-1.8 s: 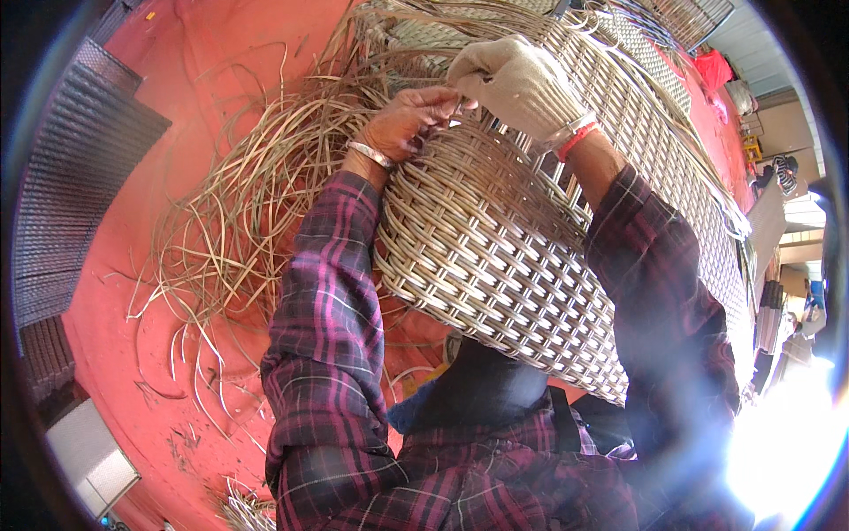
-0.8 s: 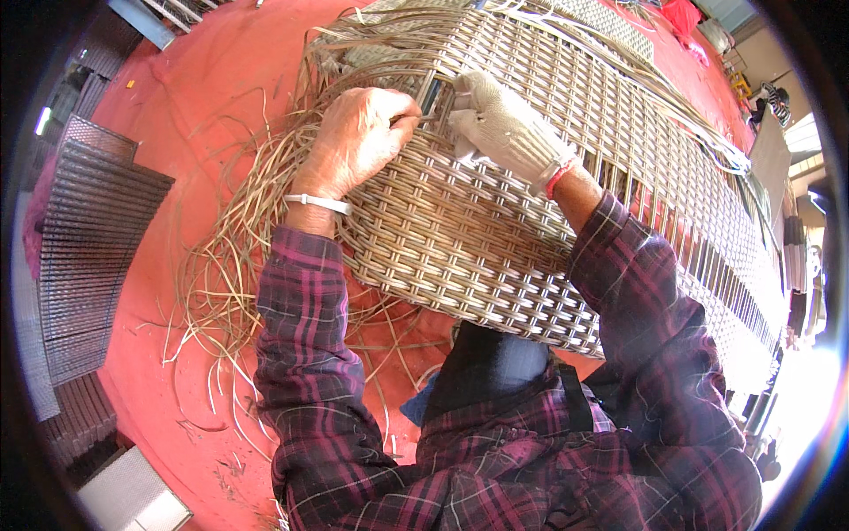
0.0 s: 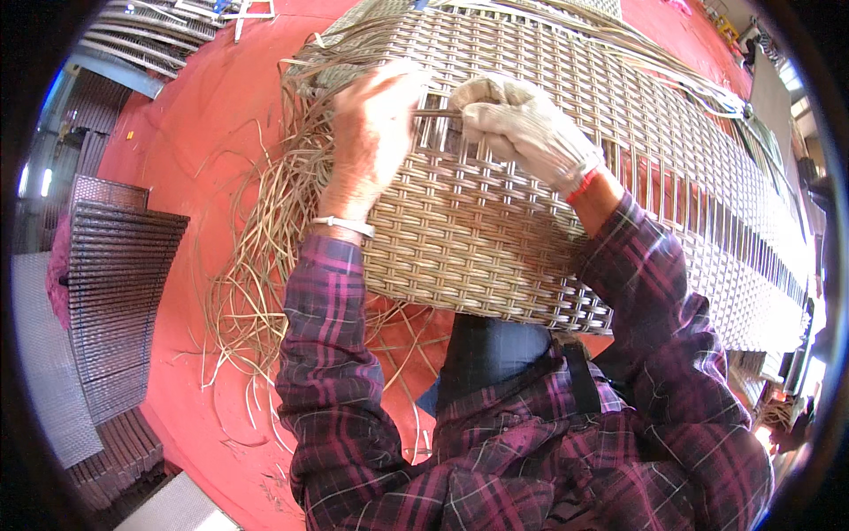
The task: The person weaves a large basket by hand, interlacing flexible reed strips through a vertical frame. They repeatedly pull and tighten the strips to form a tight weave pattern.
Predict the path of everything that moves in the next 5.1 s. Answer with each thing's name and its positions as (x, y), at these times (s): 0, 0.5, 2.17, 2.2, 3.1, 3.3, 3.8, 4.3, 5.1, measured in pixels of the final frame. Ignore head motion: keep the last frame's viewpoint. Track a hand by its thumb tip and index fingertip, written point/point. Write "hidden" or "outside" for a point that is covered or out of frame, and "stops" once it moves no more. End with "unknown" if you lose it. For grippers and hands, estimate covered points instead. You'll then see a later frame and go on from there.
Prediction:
doubled tan reed strip: (438, 113) (431, 127) (467, 132) (468, 131) (512, 146) (517, 142) (623, 184) (545, 159) (616, 177)
left hand: (419, 92)/(428, 79) (416, 134)/(412, 133) (454, 136)/(451, 135) (457, 135)/(453, 132) (503, 151)/(499, 150) (509, 142)/(503, 142) (599, 183)/(600, 172) (537, 156)/(530, 156) (604, 172)/(602, 165)
right hand: (470, 114)/(459, 108) (453, 125)/(434, 82) (482, 142)/(464, 97) (483, 139)/(465, 97) (515, 150)/(497, 99) (528, 148)/(509, 108) (644, 192)/(629, 168) (548, 158)/(535, 110) (636, 185)/(628, 149)

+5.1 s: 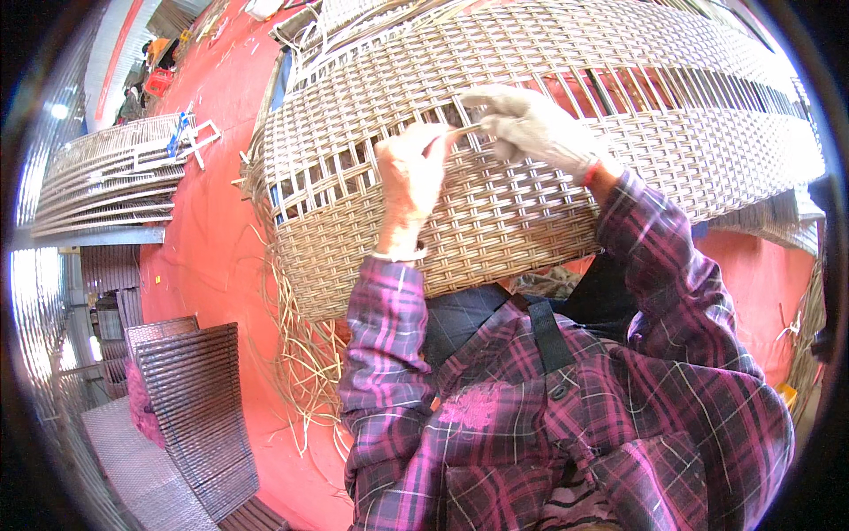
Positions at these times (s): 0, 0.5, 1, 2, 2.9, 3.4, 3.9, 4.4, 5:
doubled tan reed strip: (464, 130) (435, 139) (521, 112) (557, 105) (523, 107) (554, 97) (539, 103) (614, 98) (574, 95)
left hand: (449, 135)/(446, 129) (429, 137)/(424, 141) (504, 124)/(502, 112) (524, 116)/(526, 104) (503, 113)/(501, 112) (540, 98)/(537, 98) (531, 99)/(526, 101) (592, 102)/(593, 94) (566, 98)/(560, 102)
right hand: (484, 124)/(462, 98) (440, 134)/(414, 106) (541, 103)/(522, 89) (590, 96)/(571, 77) (539, 90)/(520, 64) (578, 92)/(561, 58) (548, 102)/(522, 67) (634, 97)/(618, 73) (587, 107)/(555, 62)

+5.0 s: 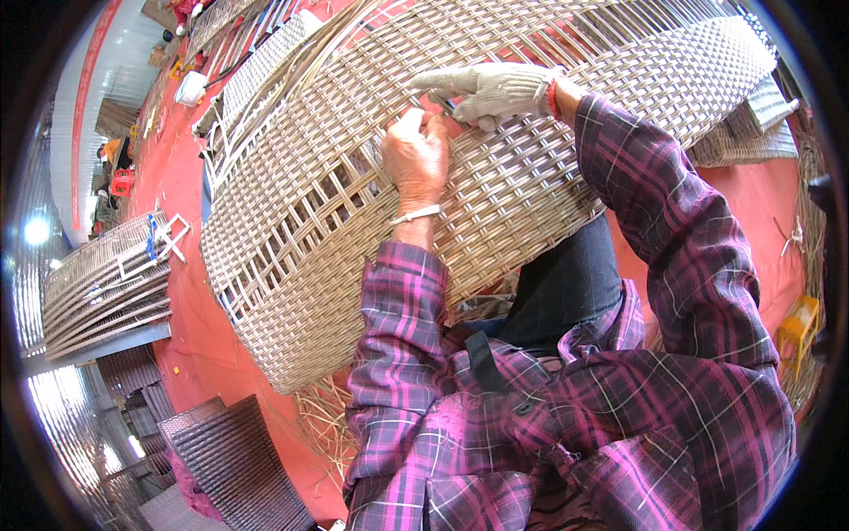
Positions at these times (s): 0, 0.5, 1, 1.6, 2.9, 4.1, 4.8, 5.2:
doubled tan reed strip: (444, 112) (432, 122) (490, 86) (478, 105) (511, 80) (558, 42) (550, 59) (597, 28)
left hand: (438, 118)/(435, 124) (423, 124)/(423, 128) (456, 107)/(452, 94) (473, 110)/(464, 113) (506, 81)/(501, 86) (544, 48)/(541, 50) (543, 64)/(537, 66) (579, 33)/(570, 32)
right hand: (459, 120)/(414, 86) (449, 123)/(409, 108) (530, 30)/(504, 20) (488, 95)/(457, 71) (520, 80)/(493, 40) (573, 29)/(557, 13) (560, 51)/(551, 49) outside

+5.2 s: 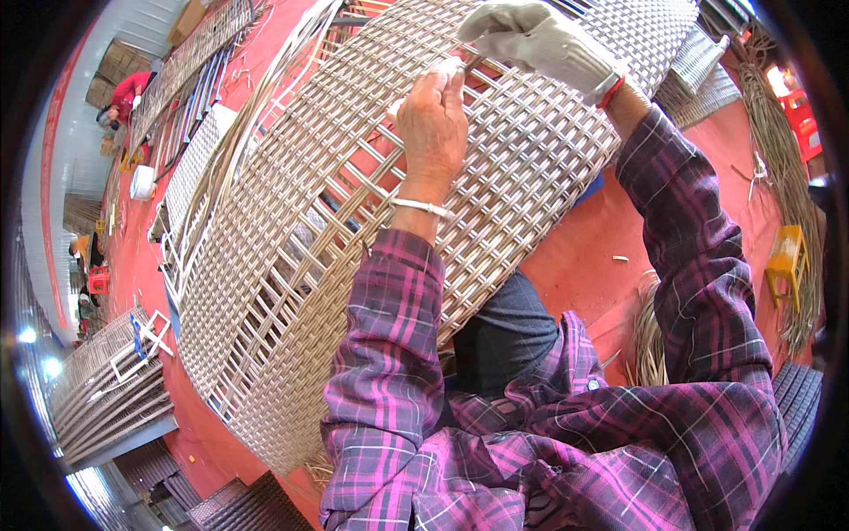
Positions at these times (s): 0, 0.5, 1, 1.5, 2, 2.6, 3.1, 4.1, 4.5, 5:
large woven wicker basket frame: (371, 162) (371, 162) (371, 162) (371, 162) (363, 208) (378, 186) (353, 215) (339, 219) stops
doubled tan reed strip: (470, 65) (446, 103) (471, 77) (412, 157) (375, 188) (288, 249) (285, 267) (360, 220) (324, 297) (291, 294)
left hand: (453, 79)/(446, 78) (438, 106)/(431, 110) (456, 96)/(448, 92) (432, 387)/(431, 370) (372, 401)/(373, 391) (236, 398)/(241, 388) (245, 395)/(257, 388) (326, 250)/(315, 227) (305, 309)/(308, 302) (364, 303)/(359, 298)
right hand: (468, 23)/(458, 21) (454, 101)/(447, 90) (470, 50)/(467, 49) (494, 61)/(496, 63) (505, 49)/(504, 49) (315, 230)/(321, 229) (306, 255)/(315, 252) (415, 205)/(410, 202) (360, 275)/(350, 274) (385, 292)/(387, 274)

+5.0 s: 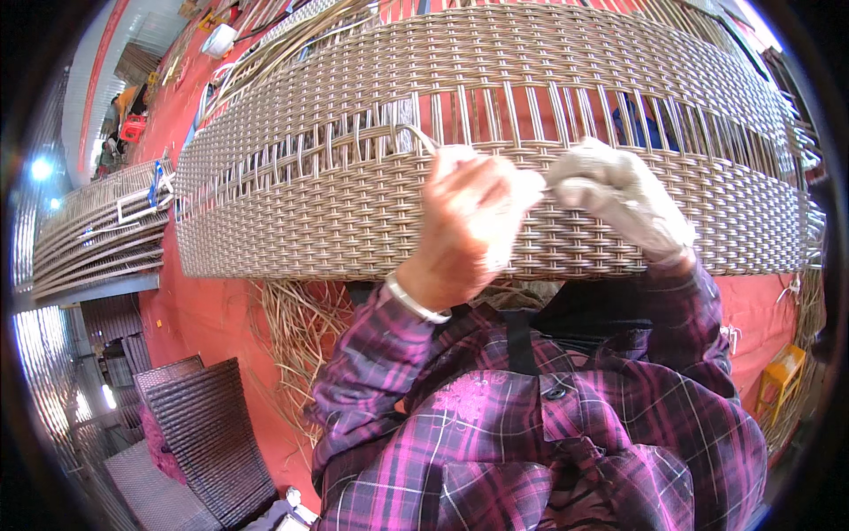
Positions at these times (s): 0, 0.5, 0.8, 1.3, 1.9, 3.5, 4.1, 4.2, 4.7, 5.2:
doubled tan reed strip: (444, 153) (457, 160) (393, 170) (390, 121) (430, 121) (521, 116) (513, 136) (517, 127) (550, 112) (547, 106)
left hand: (529, 195)/(534, 187) (564, 198)/(567, 186) (447, 202)/(455, 188) (423, 148)/(420, 146) (424, 127)/(421, 119) (494, 116)/(500, 106) (508, 135)/(500, 135) (514, 128)/(506, 129) (518, 113)/(515, 107) (538, 114)/(534, 111)
right hand: (561, 193)/(552, 182) (594, 195)/(587, 196) (489, 195)/(498, 199) (449, 132)/(444, 114) (452, 117)/(447, 114) (547, 113)/(542, 109) (527, 120)/(521, 102) (524, 124)/(523, 112) (585, 106)/(582, 109) (571, 125)/(566, 100)

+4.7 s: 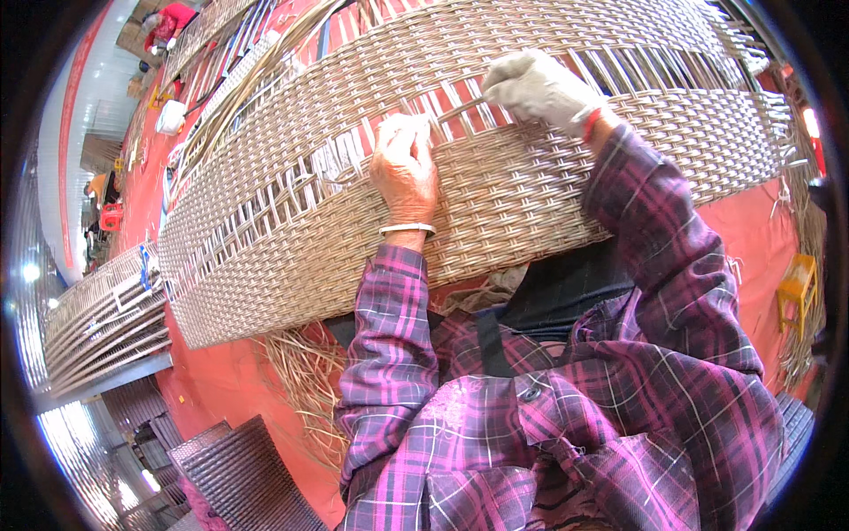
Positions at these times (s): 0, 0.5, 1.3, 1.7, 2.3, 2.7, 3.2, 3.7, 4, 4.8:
large woven wicker basket frame: (395, 135) (395, 135) (395, 135) (395, 135) (395, 135) (395, 135) (395, 135) (395, 135) (437, 120) (464, 125)
doubled tan reed strip: (456, 112) (456, 106) (499, 104) (480, 101) (477, 120) (550, 97) (565, 85) (578, 79) (585, 80) (597, 111)
left hand: (426, 124)/(423, 119) (447, 118)/(443, 115) (475, 116)/(471, 109) (467, 123)/(469, 107) (473, 129)/(473, 112) (476, 127)/(478, 111) (482, 166)/(470, 130) (425, 266)/(444, 228) (402, 271)/(413, 235) (484, 262)/(490, 202)
right hand: (488, 94)/(487, 97) (486, 116)/(477, 92) (525, 88)/(523, 90) (498, 78)/(494, 83) (484, 128)/(500, 123) (683, 88)/(695, 89) (742, 102)/(735, 105) (730, 108)/(725, 99) (740, 118)/(732, 109) (769, 144)/(761, 130)

